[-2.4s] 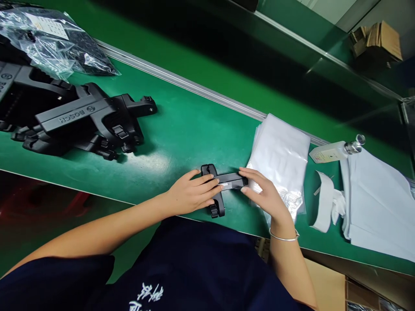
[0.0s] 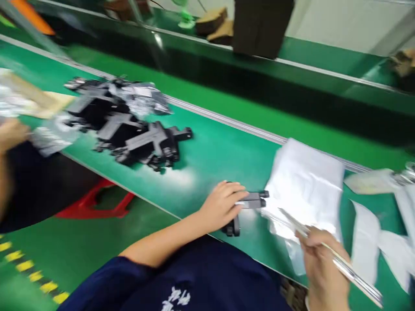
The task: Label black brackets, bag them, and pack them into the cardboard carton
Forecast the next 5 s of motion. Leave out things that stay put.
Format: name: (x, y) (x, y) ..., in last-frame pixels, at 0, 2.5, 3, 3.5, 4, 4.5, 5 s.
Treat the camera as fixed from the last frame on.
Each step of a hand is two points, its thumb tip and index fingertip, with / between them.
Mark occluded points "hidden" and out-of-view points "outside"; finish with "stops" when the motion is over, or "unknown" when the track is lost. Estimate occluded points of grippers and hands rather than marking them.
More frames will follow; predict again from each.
black plastic bracket: (243, 203) (254, 196) (241, 203) (243, 209) (238, 203) stops
beige utility knife: (334, 259) (391, 249) stops
right hand: (312, 244)/(302, 240) (240, 196)/(246, 206) unknown

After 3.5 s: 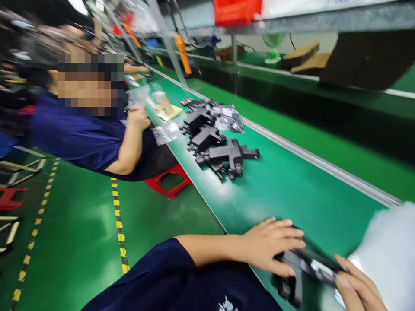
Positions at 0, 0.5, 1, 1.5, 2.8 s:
black plastic bracket: (303, 263) (299, 253) (299, 255) (299, 256) (304, 257)
left hand: (293, 276)/(301, 242) (285, 262)/(299, 240) (285, 263)/(300, 240) (286, 263)/(301, 240) (293, 270)/(303, 260)
right hand: (329, 270)/(326, 273) (322, 267)/(323, 276) (322, 266)/(322, 276) (322, 266)/(322, 276) (363, 276)/(354, 269)

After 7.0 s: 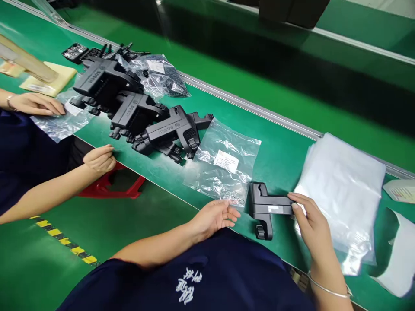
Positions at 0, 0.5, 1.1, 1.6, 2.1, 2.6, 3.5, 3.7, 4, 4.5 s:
black plastic bracket: (269, 207) (269, 207) (269, 207) (267, 208) (273, 217) (275, 221) (306, 226) (310, 230) (348, 265) (388, 306)
left hand: (233, 201)/(234, 208) (233, 214)/(239, 215) (233, 217)/(242, 201) (231, 198)/(237, 180) (235, 214)/(244, 198) (241, 218)/(249, 201) (315, 217)/(295, 198) (323, 218)/(300, 200) (363, 244)/(348, 232) (331, 203)/(322, 205)
right hand: (294, 204)/(287, 197) (295, 205)/(287, 197) (293, 207)/(286, 197) (280, 218)/(280, 199) (285, 231)/(288, 212) (287, 238)/(293, 219) (321, 235)/(322, 218) (360, 266)/(370, 242) (356, 286)/(360, 268) outside

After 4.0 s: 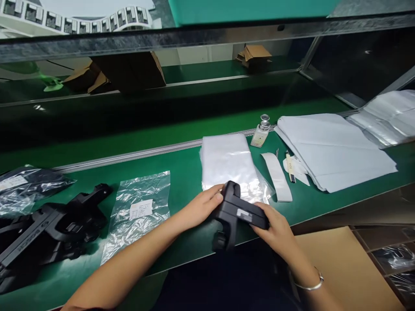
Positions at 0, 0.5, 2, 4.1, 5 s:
black plastic bracket: (237, 212) (285, 212) (252, 211) (185, 219) (196, 224)
clear plastic packing bag: (228, 166) (229, 171) (224, 171) (226, 196) (222, 211)
left hand: (223, 194)/(227, 190) (223, 177)/(223, 182) (216, 181)/(216, 188) (181, 233)/(180, 200) (195, 239)/(193, 206)
right hand: (252, 220)/(249, 205) (294, 223)/(293, 215) (264, 220)/(263, 211) (227, 180)/(227, 167) (232, 208)/(223, 176)

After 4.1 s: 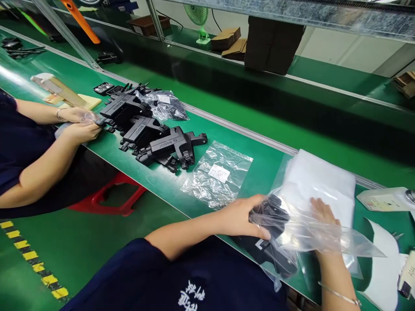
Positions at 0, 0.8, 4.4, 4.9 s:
black plastic bracket: (276, 229) (281, 241) outside outside
clear plastic packing bag: (308, 235) (317, 255) outside outside
left hand: (271, 240)/(271, 203) (272, 253)/(288, 223) unknown
right hand: (307, 214)/(311, 201) (367, 284)/(340, 222) outside outside

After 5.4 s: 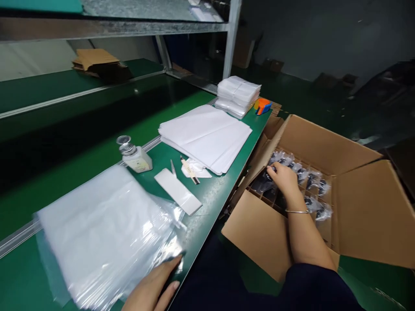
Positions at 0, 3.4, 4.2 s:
black plastic bracket: (262, 183) (262, 183) (279, 171)
clear plastic packing bag: (262, 183) (262, 183) (279, 172)
left hand: (174, 280)/(183, 257) (215, 238)/(223, 228) (243, 208)/(249, 211)
right hand: (269, 168)/(271, 170) (268, 172)/(267, 171) (292, 166)/(292, 166)

